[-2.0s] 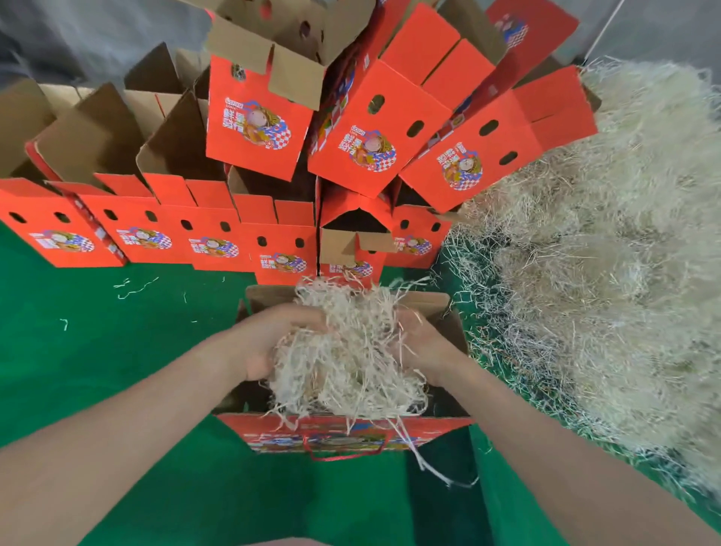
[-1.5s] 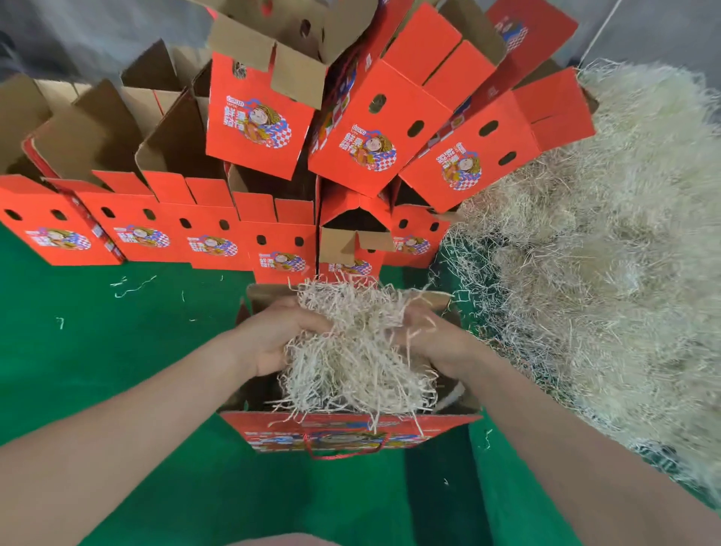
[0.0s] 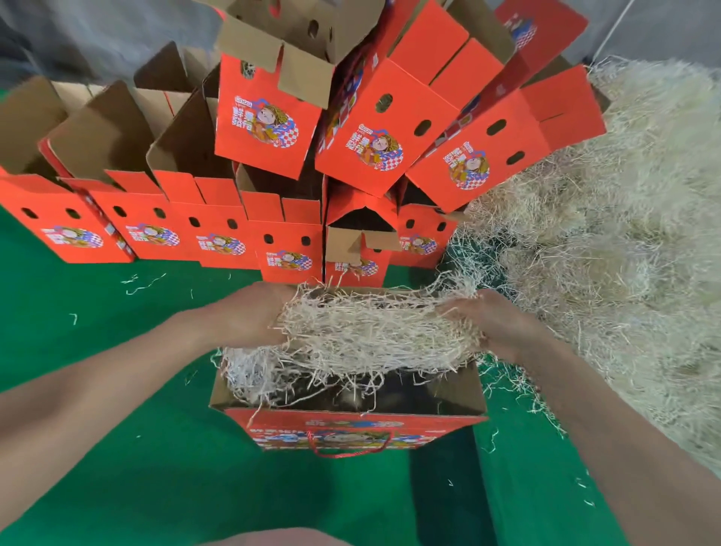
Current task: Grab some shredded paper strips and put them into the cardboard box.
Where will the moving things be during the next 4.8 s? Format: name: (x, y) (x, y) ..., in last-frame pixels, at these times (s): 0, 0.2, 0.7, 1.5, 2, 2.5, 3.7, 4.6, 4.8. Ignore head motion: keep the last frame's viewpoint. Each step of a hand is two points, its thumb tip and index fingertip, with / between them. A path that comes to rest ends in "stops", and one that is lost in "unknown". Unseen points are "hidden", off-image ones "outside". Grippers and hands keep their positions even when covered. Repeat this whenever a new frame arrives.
bunch of pale shredded paper strips: (355, 338) (360, 345) (367, 346) (361, 349) (368, 360) (368, 380) (343, 390) (330, 376) (330, 376)
left hand: (285, 334)/(290, 315) (329, 326)/(309, 296) (319, 329)/(320, 299) (369, 336)/(333, 307) (334, 380)/(330, 340) (339, 375)/(322, 377) (285, 419)/(289, 420) (287, 377)/(273, 371) (291, 377)/(276, 370)
right hand: (429, 301)/(437, 297) (409, 331)/(419, 295) (386, 327)/(419, 301) (371, 339)/(393, 312) (387, 348)/(411, 315) (424, 356)/(416, 360) (389, 408)/(379, 407) (313, 308)/(319, 302) (294, 290)/(285, 250)

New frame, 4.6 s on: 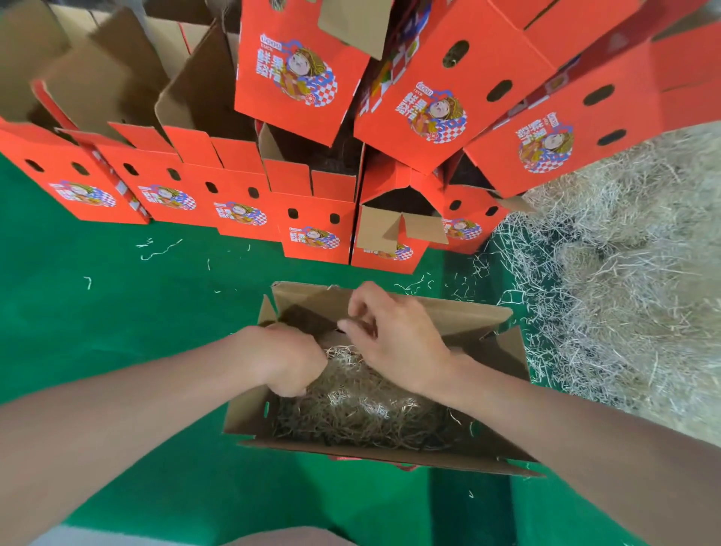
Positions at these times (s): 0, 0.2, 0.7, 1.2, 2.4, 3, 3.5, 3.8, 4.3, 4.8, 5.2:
bunch of pale shredded paper strips: (355, 403) (355, 403) (355, 403) (355, 403) (353, 383) (358, 387) (365, 384) (371, 385) (354, 392) stops
left hand: (307, 386)/(292, 376) (311, 386)/(295, 374) (316, 366)/(307, 374) (317, 343)/(319, 353) (299, 414)/(297, 399) (310, 403)/(330, 383) (325, 410)/(371, 411) (342, 396)/(370, 405) (294, 398)/(295, 394) (307, 379)/(309, 379) (337, 434)/(321, 443)
right hand: (343, 318)/(350, 312) (321, 294)/(313, 243) (374, 369)/(379, 375) (375, 347)/(369, 350) (396, 402)/(395, 400) (414, 405)/(394, 388) (412, 419)/(403, 410) (417, 406)/(411, 401) (395, 380)/(378, 378) (383, 377)/(380, 374) (417, 459)/(404, 411)

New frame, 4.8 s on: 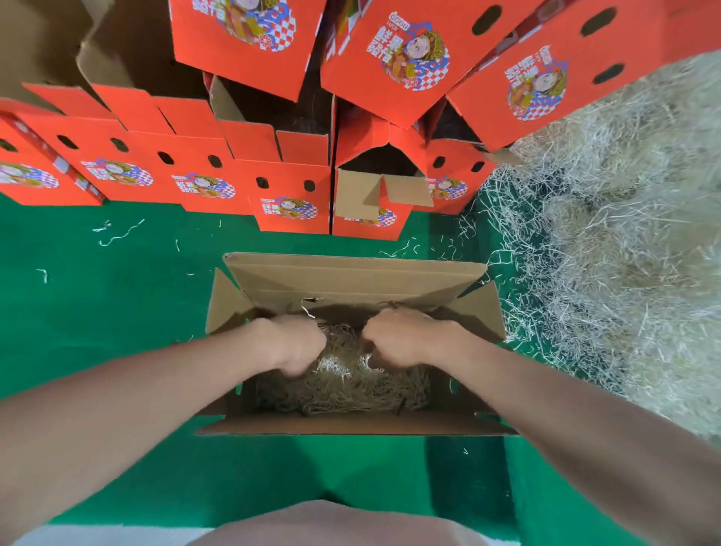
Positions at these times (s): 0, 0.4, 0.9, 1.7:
red cardboard fruit box with cord handle: (353, 351) (353, 351) (353, 351) (292, 326)
left hand: (295, 354)/(297, 354) (327, 415)/(313, 422) (221, 355)/(184, 289) (142, 294)/(160, 293)
right hand: (373, 347)/(370, 343) (412, 435)/(396, 384) (496, 365)/(530, 332) (412, 294)/(413, 267)

